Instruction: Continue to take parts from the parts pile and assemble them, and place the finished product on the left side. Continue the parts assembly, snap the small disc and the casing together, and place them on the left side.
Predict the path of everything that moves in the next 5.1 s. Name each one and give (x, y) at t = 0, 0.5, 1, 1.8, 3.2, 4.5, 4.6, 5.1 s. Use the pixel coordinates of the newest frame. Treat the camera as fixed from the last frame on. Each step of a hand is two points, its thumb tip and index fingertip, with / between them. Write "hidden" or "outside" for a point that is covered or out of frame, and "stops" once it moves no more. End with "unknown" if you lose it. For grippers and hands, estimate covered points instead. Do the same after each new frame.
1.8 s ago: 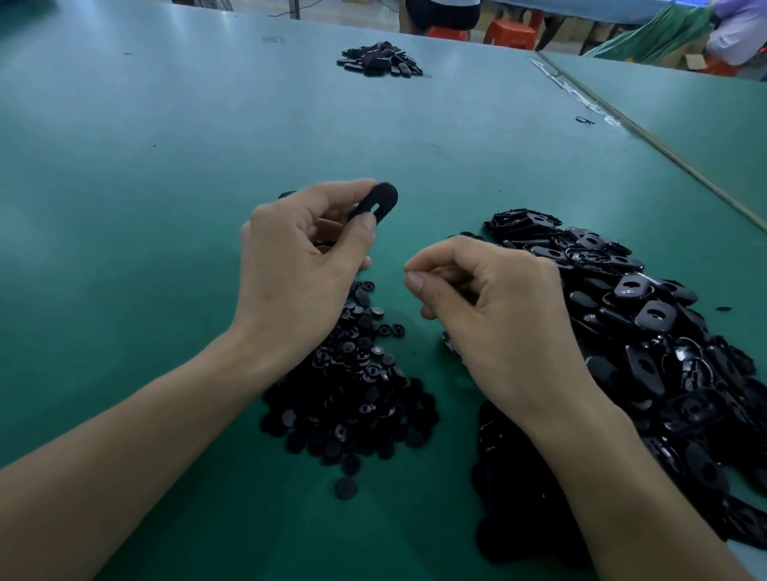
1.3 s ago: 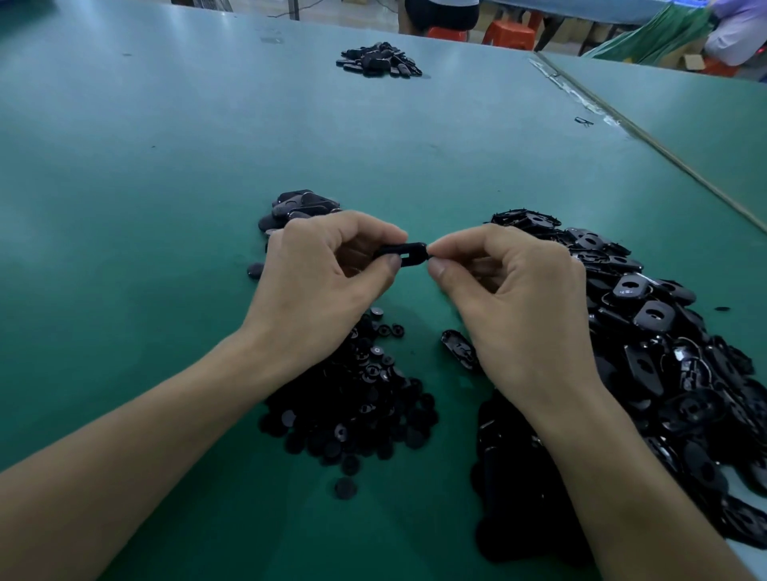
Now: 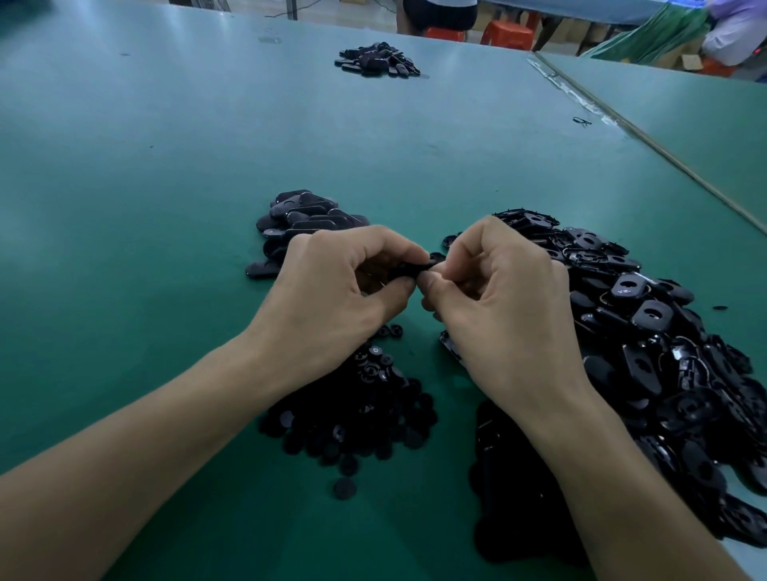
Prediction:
black oval plastic casing: (411, 268) (409, 261) (417, 261) (405, 254) hidden hidden hidden hidden
black oval plastic casing: (451, 345) (451, 345) (451, 345) (451, 345) (433, 252) (393, 261) (391, 259) (411, 250)
left hand: (414, 279)/(431, 260) (413, 266)/(423, 243) (415, 274)/(418, 245) (403, 252)/(401, 231) (422, 260)/(427, 253) (419, 259)/(422, 222) (411, 246)/(415, 221) (410, 244)/(398, 239)
right hand: (424, 273)/(446, 278) (419, 270)/(411, 236) (425, 268)/(424, 269) (440, 256)/(424, 242) (446, 249)/(436, 236) (423, 268)/(400, 258) (411, 274)/(405, 261) (384, 317)/(379, 291)

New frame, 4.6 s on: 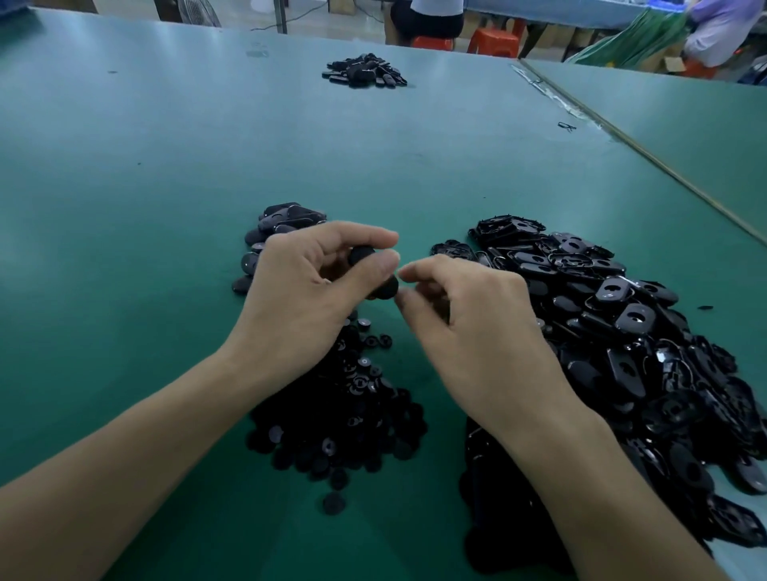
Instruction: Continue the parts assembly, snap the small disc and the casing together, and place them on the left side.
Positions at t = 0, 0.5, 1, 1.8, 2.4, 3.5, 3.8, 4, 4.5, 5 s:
black oval plastic casing: (374, 272) (391, 263) (381, 246) (378, 247) (358, 237) (387, 271) (391, 276) (389, 272) (397, 271) (401, 281)
small black plastic disc: hidden hidden hidden hidden (380, 304) (418, 266) (403, 274) (407, 271) hidden hidden
left hand: (397, 257)/(400, 232) (394, 255)/(383, 250) (366, 235)/(376, 221) (367, 236)/(372, 224) (344, 224)/(351, 216) (386, 278)/(386, 262) (405, 286)/(408, 271) (404, 283)/(405, 265) (409, 279)/(408, 259) (403, 287)/(420, 262)
right hand: (398, 285)/(392, 271) (373, 328)/(368, 301) (368, 337)/(366, 334) (357, 346)/(372, 351) (391, 302)/(372, 299) (414, 270)/(402, 250) (403, 278)/(399, 272) (409, 275)/(403, 273) (410, 276)/(423, 275) (413, 281)/(434, 280)

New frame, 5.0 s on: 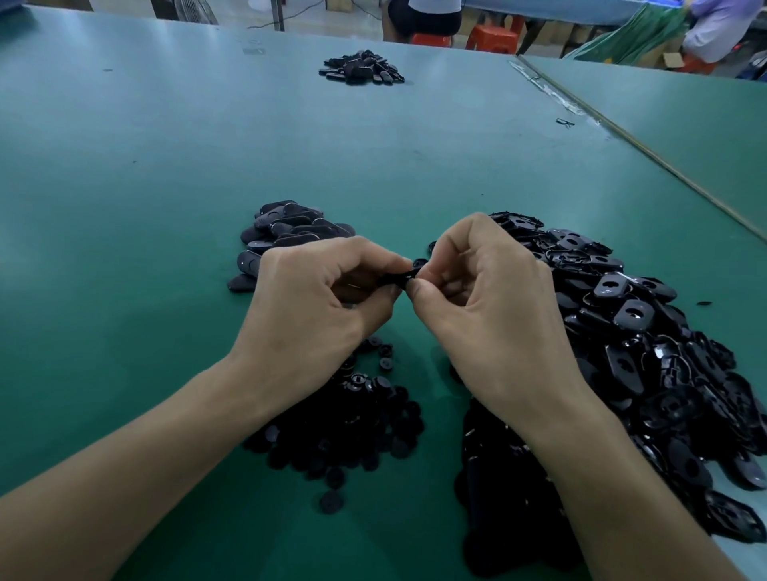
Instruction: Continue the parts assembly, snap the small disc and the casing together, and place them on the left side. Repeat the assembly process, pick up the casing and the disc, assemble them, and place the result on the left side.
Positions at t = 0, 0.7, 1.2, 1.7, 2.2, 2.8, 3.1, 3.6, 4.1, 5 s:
black oval plastic casing: (397, 278) (403, 269) (392, 272) (398, 266) (405, 269) (379, 252) (302, 220) (266, 231) hidden hidden
black oval plastic casing: hidden hidden hidden hidden hidden hidden (459, 307) (459, 288) (410, 257) (403, 260)
left hand: (398, 284)/(415, 259) (403, 290)/(409, 259) (411, 279)/(401, 267) (399, 277)/(391, 259) (402, 281)/(406, 258) (377, 255)/(379, 238) (309, 211)/(309, 204) (290, 220)/(290, 206) (399, 238)/(404, 267) (393, 256)/(395, 238)
right hand: (409, 278)/(429, 277) (412, 268)/(442, 274) (411, 279)/(426, 285) (406, 274)/(397, 238) (410, 280)/(409, 280) (417, 274)/(415, 237) (435, 305)/(435, 286) (444, 279)/(436, 264) (408, 258)/(407, 246) (420, 252)/(423, 258)

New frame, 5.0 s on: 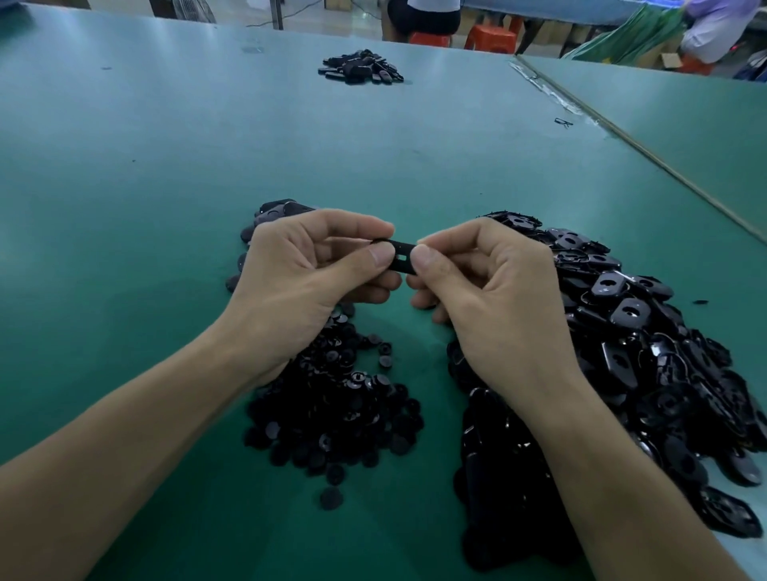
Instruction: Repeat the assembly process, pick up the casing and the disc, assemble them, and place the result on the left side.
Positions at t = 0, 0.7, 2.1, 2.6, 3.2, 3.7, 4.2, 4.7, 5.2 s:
black oval plastic casing: (400, 256) (369, 246) (361, 244) (366, 248) (391, 271) stops
small black plastic disc: hidden hidden (373, 301) (374, 294) (385, 279) (395, 266) (410, 263) (400, 267) hidden
left hand: (390, 253)/(393, 235) (358, 238)/(359, 230) (345, 230)/(352, 222) (352, 234)/(357, 228) (382, 262)/(384, 251) (376, 260)/(379, 250) (383, 261)/(386, 253) (398, 271)/(405, 257) (403, 273)/(408, 254)
right hand: (418, 249)/(421, 255) (353, 339)/(350, 336) (382, 296)/(363, 298) (375, 296)/(376, 310) (402, 259)/(398, 257) (401, 271)/(396, 271) (406, 267)/(401, 252) (406, 271)/(399, 267) (407, 272)/(403, 270)

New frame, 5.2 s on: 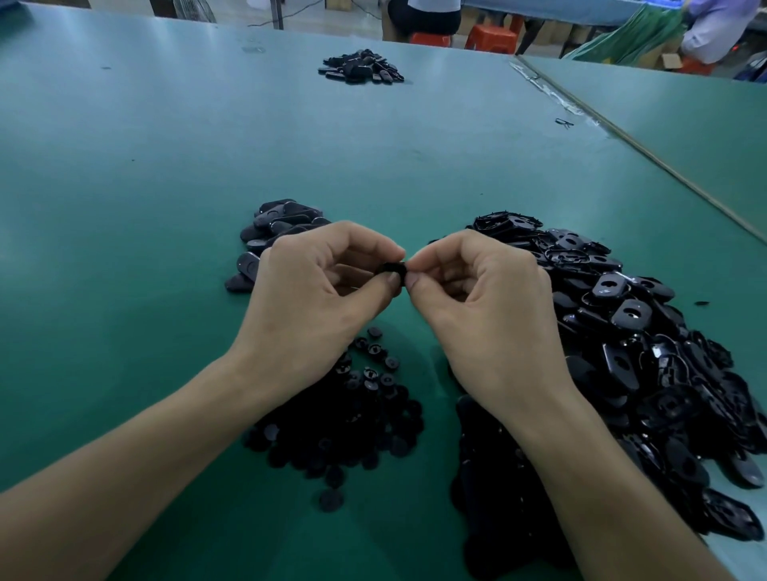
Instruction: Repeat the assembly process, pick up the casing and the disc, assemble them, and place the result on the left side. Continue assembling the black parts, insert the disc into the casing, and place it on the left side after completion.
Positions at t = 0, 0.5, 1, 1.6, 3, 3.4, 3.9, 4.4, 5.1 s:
black oval plastic casing: (391, 272) (392, 270) (377, 269) (395, 264) (284, 211) (285, 227) hidden hidden hidden
black oval plastic casing: hidden hidden hidden hidden (452, 311) (459, 309) (450, 302) (409, 261) (395, 270)
left hand: (403, 274)/(409, 255) (400, 277)/(408, 256) (395, 273)/(397, 250) (399, 274)/(388, 245) (292, 202)/(288, 186) (287, 211)/(273, 213) (315, 213)/(314, 217) (395, 255)/(397, 236) (388, 251)/(399, 250)
right hand: (407, 273)/(403, 271) (409, 266)/(402, 265) (406, 276)/(391, 257) (404, 275)/(400, 264) (427, 302)/(435, 278) (433, 300)/(441, 284) (437, 297)/(449, 292) (405, 263)/(390, 262) (398, 267)/(403, 266)

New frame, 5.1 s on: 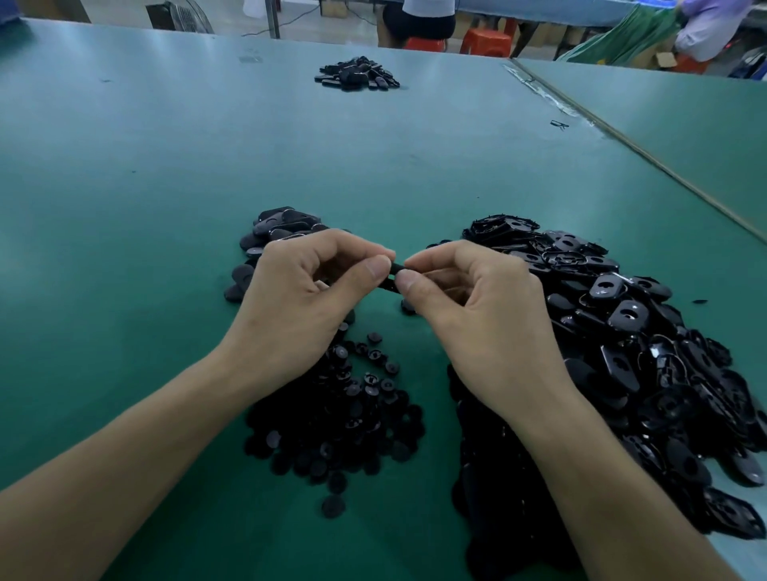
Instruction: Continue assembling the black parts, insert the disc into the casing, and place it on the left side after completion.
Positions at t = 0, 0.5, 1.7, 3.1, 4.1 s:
black oval plastic casing: (393, 277) (393, 271) (365, 235) (372, 255) (385, 275)
small black plastic disc: hidden hidden (372, 351) (387, 298) (396, 270)
left hand: (385, 258)/(396, 256) (384, 258)/(388, 243) (362, 243)/(375, 211) (364, 255)/(374, 234) (399, 288)/(400, 269)
right hand: (396, 273)/(401, 272) (404, 270)/(397, 269) (370, 341)/(365, 343) (379, 304)/(373, 291) (398, 276)/(399, 275)

